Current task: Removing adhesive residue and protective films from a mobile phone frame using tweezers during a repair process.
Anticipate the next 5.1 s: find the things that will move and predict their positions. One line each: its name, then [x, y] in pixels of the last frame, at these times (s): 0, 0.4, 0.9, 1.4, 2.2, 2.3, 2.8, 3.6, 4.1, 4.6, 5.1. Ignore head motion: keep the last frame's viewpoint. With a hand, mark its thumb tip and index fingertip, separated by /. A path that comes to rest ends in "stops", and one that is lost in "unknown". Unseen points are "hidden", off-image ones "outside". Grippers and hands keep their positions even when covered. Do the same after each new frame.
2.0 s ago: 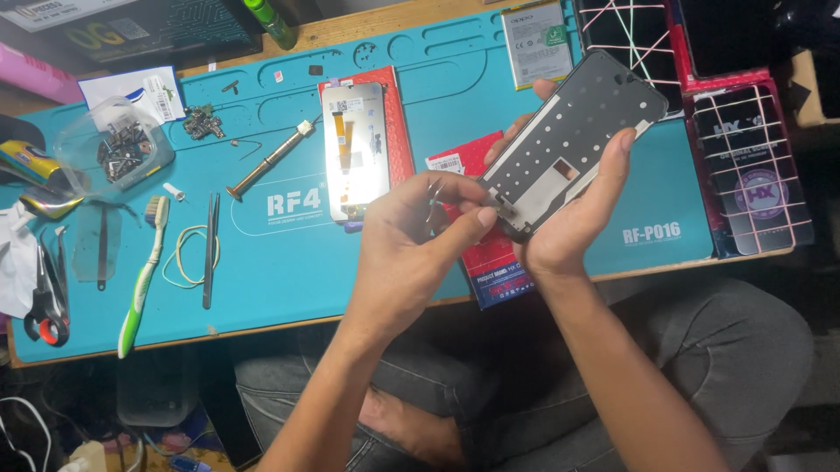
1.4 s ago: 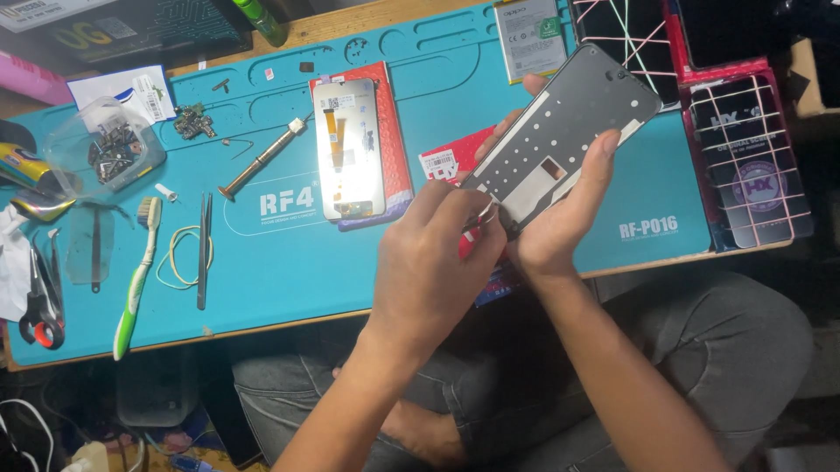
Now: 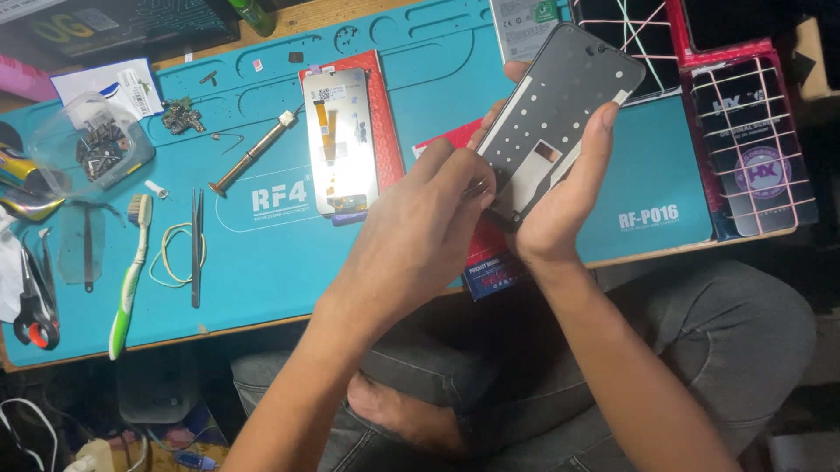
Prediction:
black phone frame: [556, 125] [559, 123] [559, 123] [556, 122] [557, 120] [555, 121] [568, 120] [593, 135] [598, 151] [612, 171] [602, 172]
curved metal tweezers: [476, 189] [483, 189] [499, 195] hidden hidden hidden hidden [459, 224] [478, 223] [484, 234] [467, 223]
left hand: [476, 192]/[476, 196] [483, 194]/[481, 193] [475, 192]/[481, 197] [468, 194]/[484, 196] [476, 190]/[486, 183] [495, 206]/[483, 165] [475, 249]/[509, 194] [465, 254]/[463, 208] [486, 226]/[491, 206] [497, 230]/[494, 197] [479, 223]/[480, 195]
right hand: [608, 109]/[529, 70] [614, 111]/[511, 74] [616, 109]/[509, 73] [619, 107]/[510, 73] [621, 110]/[508, 75] [634, 113]/[504, 74] [649, 114]/[535, 70] [671, 148]/[579, 93] [674, 180]/[599, 99] [672, 199]/[618, 114] [670, 207]/[604, 110]

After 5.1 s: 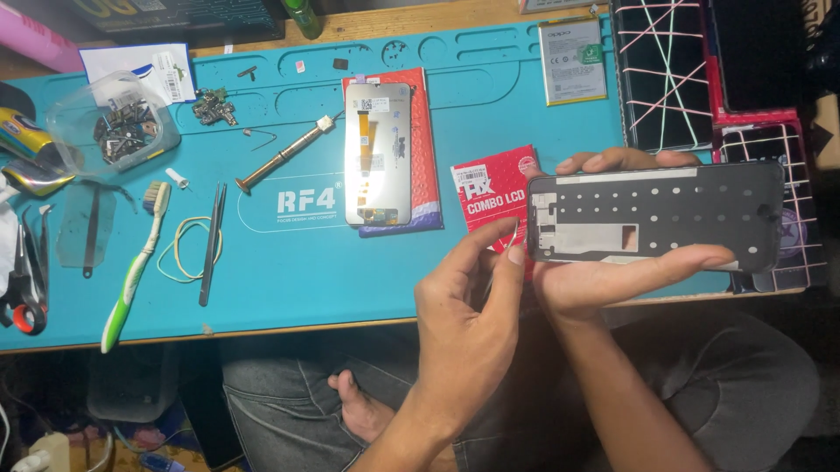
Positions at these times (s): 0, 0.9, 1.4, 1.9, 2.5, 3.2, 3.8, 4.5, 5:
black phone frame: [655, 216] [651, 229] [655, 229] [653, 226] [651, 222] [654, 217] [654, 218] [663, 231] [663, 234]
curved metal tweezers: [504, 249] [509, 241] [513, 244] [513, 240] [511, 240] [518, 246] stops
left hand: [519, 250]/[519, 222] [518, 241]/[529, 215] [525, 240]/[534, 216] [514, 246]/[528, 215] [519, 242]/[530, 216] [525, 251]/[535, 228] [529, 250]/[537, 227] [523, 251]/[534, 237] [526, 252]/[537, 235]
right hand: [729, 260]/[659, 157] [714, 270]/[654, 171] [721, 271]/[662, 170] [720, 265]/[660, 168] [717, 260]/[657, 164] [727, 252]/[658, 159] [719, 260]/[667, 161] [721, 273]/[695, 168] [719, 274]/[689, 171]

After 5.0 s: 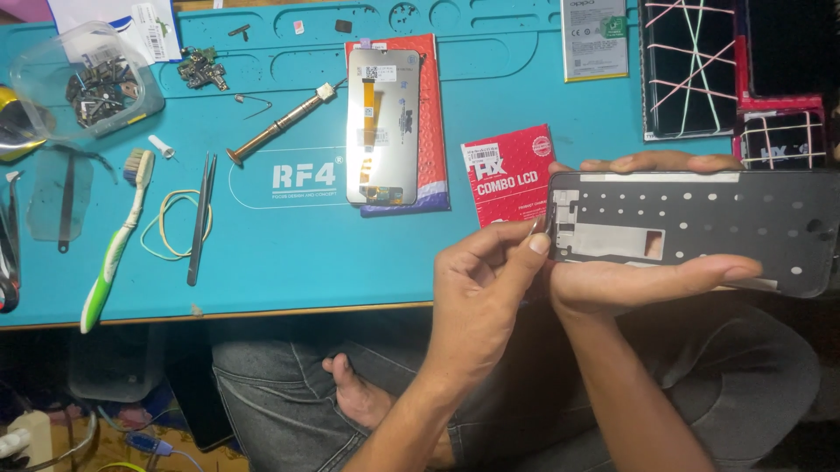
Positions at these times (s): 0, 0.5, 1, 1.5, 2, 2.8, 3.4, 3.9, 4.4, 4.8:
black phone frame: [690, 226] [692, 229] [692, 225] [690, 220] [690, 219] [667, 144] [672, 115] [677, 117] [675, 122] [675, 125]
curved metal tweezers: [532, 235] [533, 234] [534, 235] [532, 238] [531, 237] [522, 194] [526, 171] stops
left hand: [543, 241]/[553, 223] [545, 241]/[554, 224] [548, 240]/[559, 223] [544, 245]/[550, 234] [548, 242]/[558, 232] [537, 200]/[544, 189] [542, 173]/[548, 171] [542, 173]/[547, 175] [543, 172]/[549, 178] [543, 175]/[551, 168]
right hand: [755, 270]/[719, 160] [748, 272]/[726, 158] [754, 265]/[726, 161] [757, 260]/[713, 151] [754, 252]/[714, 148] [738, 154]/[657, 87] [752, 123]/[669, 52] [752, 126]/[672, 54] [750, 130]/[680, 57] [741, 132]/[683, 61]

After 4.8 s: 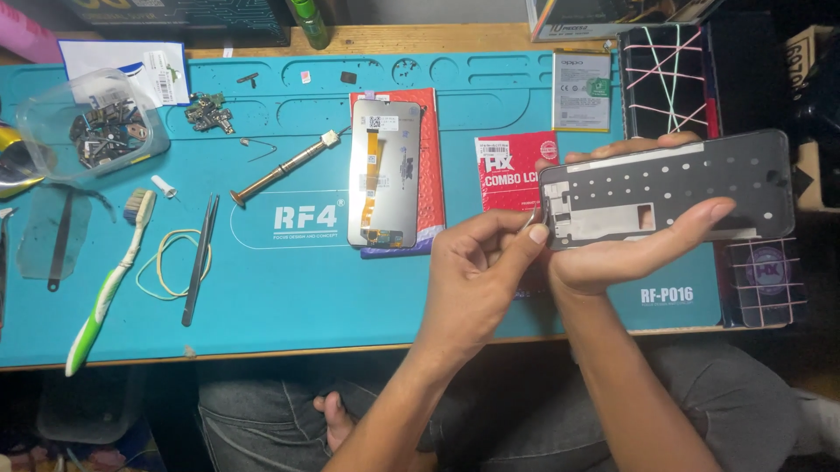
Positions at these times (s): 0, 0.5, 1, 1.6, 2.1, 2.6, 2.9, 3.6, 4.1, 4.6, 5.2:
black phone frame: [663, 191] [667, 195] [669, 195] [671, 199] [676, 208] [681, 215] [682, 214] [680, 213] [678, 213] [678, 212] [674, 222]
curved metal tweezers: [526, 227] [528, 228] [529, 228] [527, 229] [525, 229] [527, 230] [530, 232] [527, 231] [527, 232] [527, 232] [510, 245]
right hand: [724, 205]/[667, 133] [725, 209]/[673, 137] [728, 211]/[680, 135] [726, 216]/[686, 137] [719, 227]/[695, 145] [722, 236]/[715, 153] [727, 234]/[716, 151] [723, 232]/[708, 149] [719, 226]/[692, 152] [717, 225]/[703, 147] [704, 234]/[705, 155]

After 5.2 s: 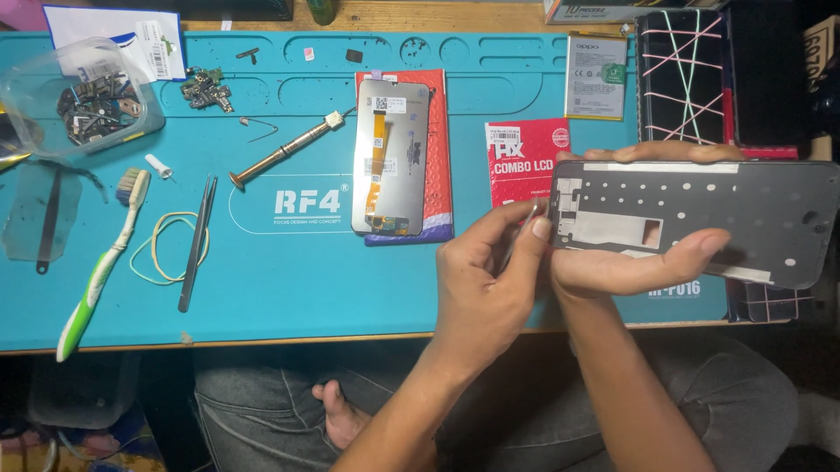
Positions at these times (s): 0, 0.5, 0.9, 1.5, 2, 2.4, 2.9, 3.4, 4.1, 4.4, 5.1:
black phone frame: [688, 216] [691, 214] [691, 212] [687, 209] [657, 184] [627, 183] [651, 173] [676, 172] [667, 181] [654, 185] [580, 189]
curved metal tweezers: [518, 236] [529, 230] [532, 226] [479, 277] [306, 296] [253, 281] stops
green and white toothbrush: [106, 264] [106, 264] [106, 264] [106, 264] [106, 264] [106, 264] [100, 247] [499, 272] [460, 218] [477, 278] [59, 222]
left hand: [542, 225]/[547, 204] [546, 231]/[556, 206] [547, 231]/[556, 219] [510, 253]/[508, 258] [345, 293]/[353, 261] [218, 224]/[213, 248] [76, 274]/[80, 259] [491, 289]/[502, 278] [449, 245]/[462, 237] [473, 282]/[480, 283] [104, 241]/[82, 221]
right hand: [720, 229]/[722, 147] [729, 230]/[721, 147] [730, 229]/[717, 143] [723, 224]/[717, 140] [717, 201]/[658, 123] [699, 199]/[639, 127] [708, 190]/[634, 116] [758, 185]/[663, 119] [732, 195]/[638, 125] [728, 197]/[636, 130] [639, 198]/[585, 131]

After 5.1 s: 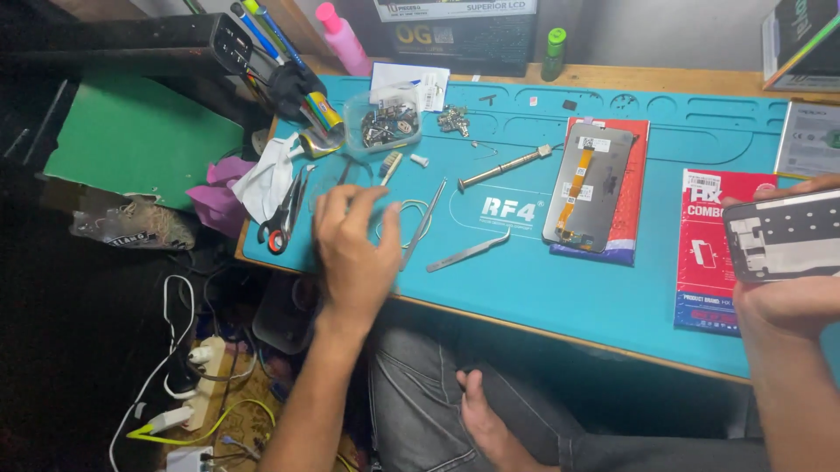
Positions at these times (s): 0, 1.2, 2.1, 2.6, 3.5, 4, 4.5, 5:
black phone frame: [794, 237] outside outside outside outside outside outside outside
curved metal tweezers: [469, 252] [730, 246] [728, 245] [751, 294] [789, 334] [730, 261] [725, 255] [731, 249]
green and white toothbrush: [378, 187] [375, 205] stops
left hand: [392, 205]/[387, 190] [742, 250]/[749, 243] [734, 255]/[750, 250] [734, 294]/[765, 226] [772, 349]/[762, 248] [726, 274]/[735, 268] [733, 261]/[742, 243] [736, 256]/[747, 240]
right hand: outside/[804, 186] outside outside outside outside outside outside outside

